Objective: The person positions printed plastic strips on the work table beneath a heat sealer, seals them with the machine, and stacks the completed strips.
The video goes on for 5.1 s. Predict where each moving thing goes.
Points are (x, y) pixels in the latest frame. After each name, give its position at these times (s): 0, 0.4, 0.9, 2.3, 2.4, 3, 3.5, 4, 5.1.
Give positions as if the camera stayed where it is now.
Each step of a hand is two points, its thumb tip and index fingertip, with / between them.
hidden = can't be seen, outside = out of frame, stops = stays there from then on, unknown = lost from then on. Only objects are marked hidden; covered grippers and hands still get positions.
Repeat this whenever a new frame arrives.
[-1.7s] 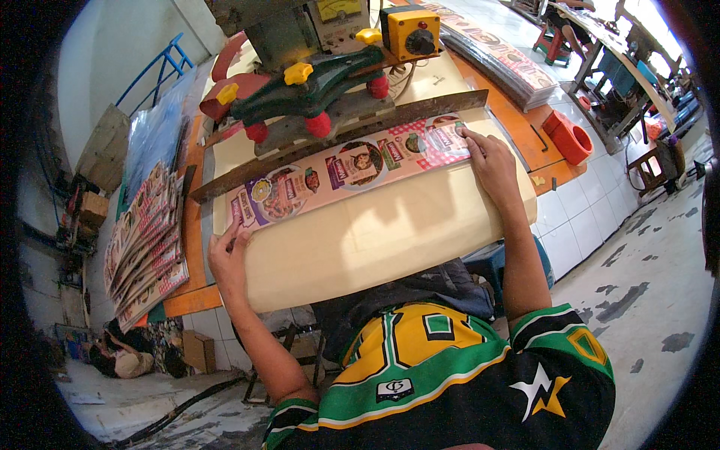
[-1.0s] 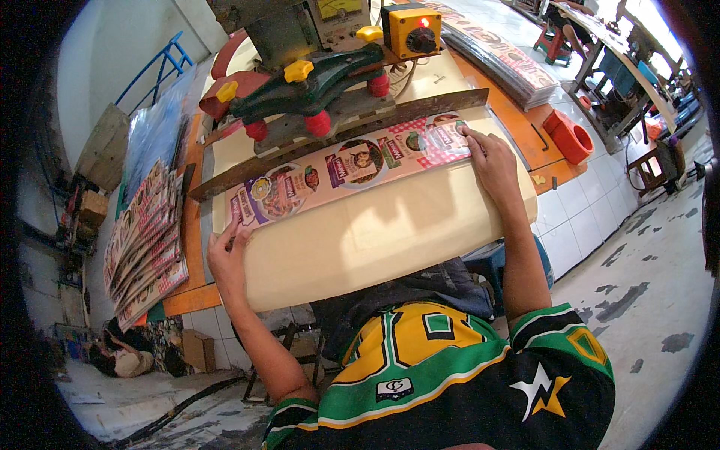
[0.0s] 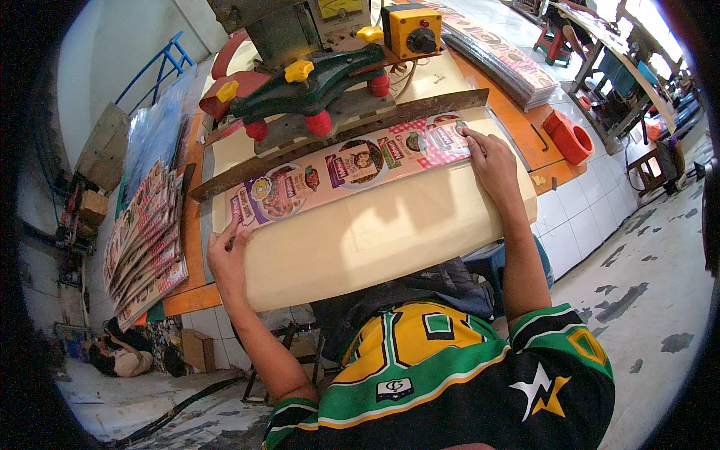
left hand: (249, 228)/(233, 216) (250, 228)/(234, 216) (250, 229)/(234, 216) (231, 217)/(230, 211) (227, 208)/(230, 202) (232, 199)/(231, 192) (231, 201)/(231, 191) (232, 201)/(232, 190) (229, 199)/(213, 200)
right hand: (471, 141)/(468, 131) (471, 140)/(467, 130) (472, 141)/(467, 131) (468, 128)/(466, 126) (463, 124)/(462, 124) (460, 123)/(458, 118) (461, 123)/(459, 118) (461, 124)/(460, 119) (470, 115)/(467, 101)

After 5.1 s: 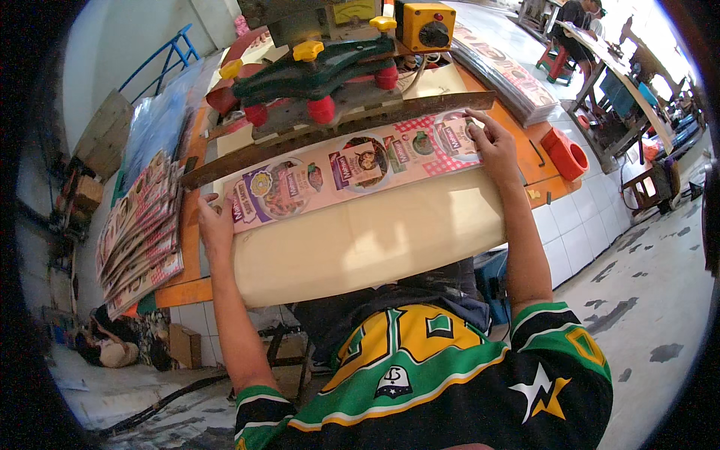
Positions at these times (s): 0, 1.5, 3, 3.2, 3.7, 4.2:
pink printed plastic strip: (350, 166) (344, 168) stops
left hand: (228, 195)/(212, 195) (184, 207)/(198, 211) (195, 200)/(204, 214) (194, 201)/(203, 216) (191, 204)/(198, 213) (188, 204)/(198, 212)
right hand: (471, 127)/(468, 114) (498, 119)/(484, 125) (483, 120)/(481, 134) (480, 119)/(478, 132) (481, 121)/(479, 134) (475, 125)/(473, 130)

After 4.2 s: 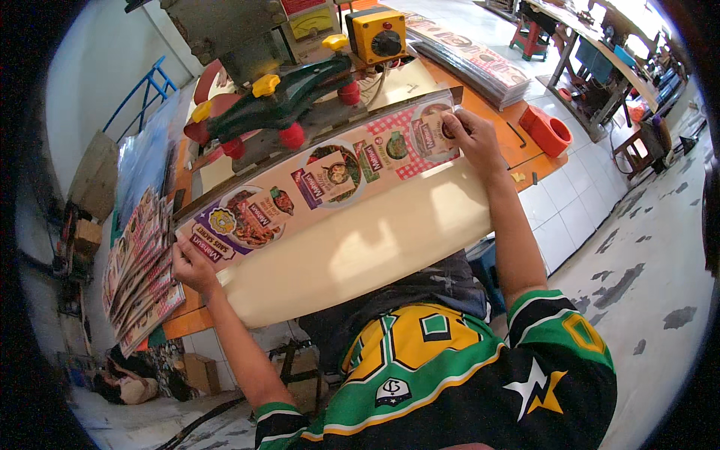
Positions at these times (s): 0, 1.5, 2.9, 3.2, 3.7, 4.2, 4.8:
pink printed plastic strip: (317, 182) (316, 185) (318, 191) (318, 191) (319, 191) (319, 192) (324, 202)
left hand: (180, 235)/(191, 241) (177, 234)/(189, 242) (168, 252)/(181, 253) (170, 252)/(175, 244) (168, 253)/(180, 253) (168, 254)/(178, 252) (170, 253)/(183, 256)

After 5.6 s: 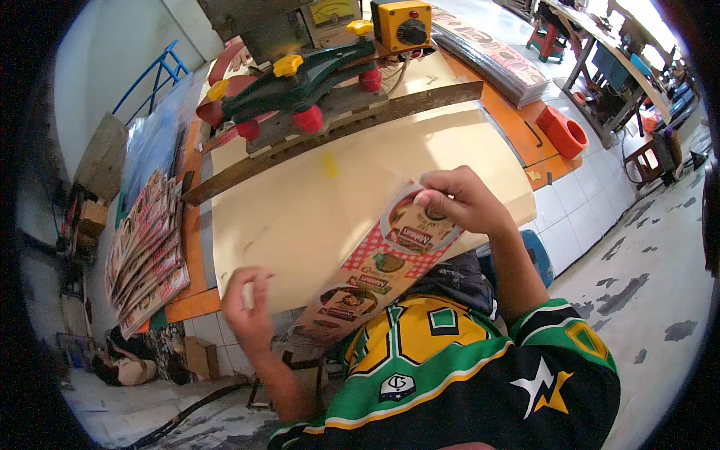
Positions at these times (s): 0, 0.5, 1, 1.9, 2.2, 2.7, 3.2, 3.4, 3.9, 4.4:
pink printed plastic strip: (353, 295) (385, 286) (382, 289) (348, 308) (340, 312) (352, 316) (504, 231) (528, 253) (548, 200) (556, 168)
left hand: (260, 275)/(262, 277) (380, 238)/(376, 225) (363, 244)/(366, 236) (320, 261)/(331, 258) (302, 274)/(315, 273) (229, 293)/(240, 291) (158, 366)/(158, 357) (163, 361)/(164, 353) (142, 351)/(140, 341) (214, 270)/(219, 260)
right hand: (418, 194)/(433, 200) (398, 253)/(410, 240) (382, 265)/(392, 250) (341, 287)/(338, 277) (331, 298)/(332, 290) (345, 322)/(331, 304) (636, 139)/(620, 134) (649, 126)/(640, 116) (634, 101)/(624, 93) (643, 125)/(642, 111)

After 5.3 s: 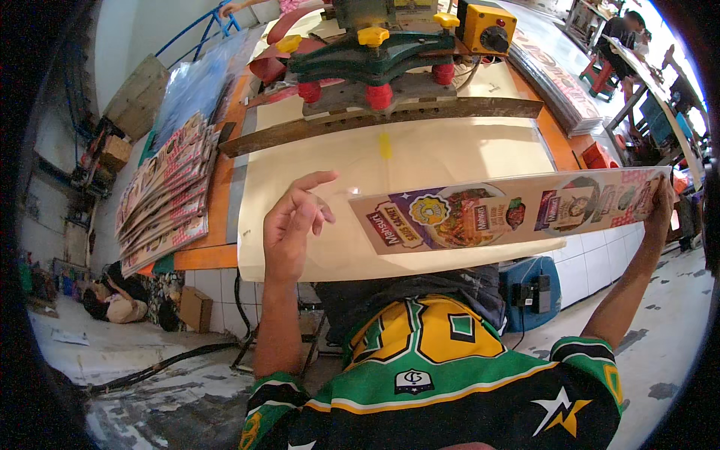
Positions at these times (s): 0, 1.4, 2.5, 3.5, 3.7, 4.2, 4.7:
pink printed plastic strip: (551, 205) (561, 218) (407, 185) (398, 183) stops
left hand: (307, 198)/(319, 213) (174, 279)/(184, 276) (254, 210)/(262, 206) (235, 222)/(242, 210) (239, 221)/(241, 209) (232, 222)/(239, 210) (230, 222)/(232, 211)
right hand: (664, 182)/(655, 170) (660, 191)/(650, 178) (553, 145)/(538, 141) (543, 150)/(530, 142) (541, 147)/(528, 142) (539, 151)/(526, 143) (538, 150)/(530, 137)

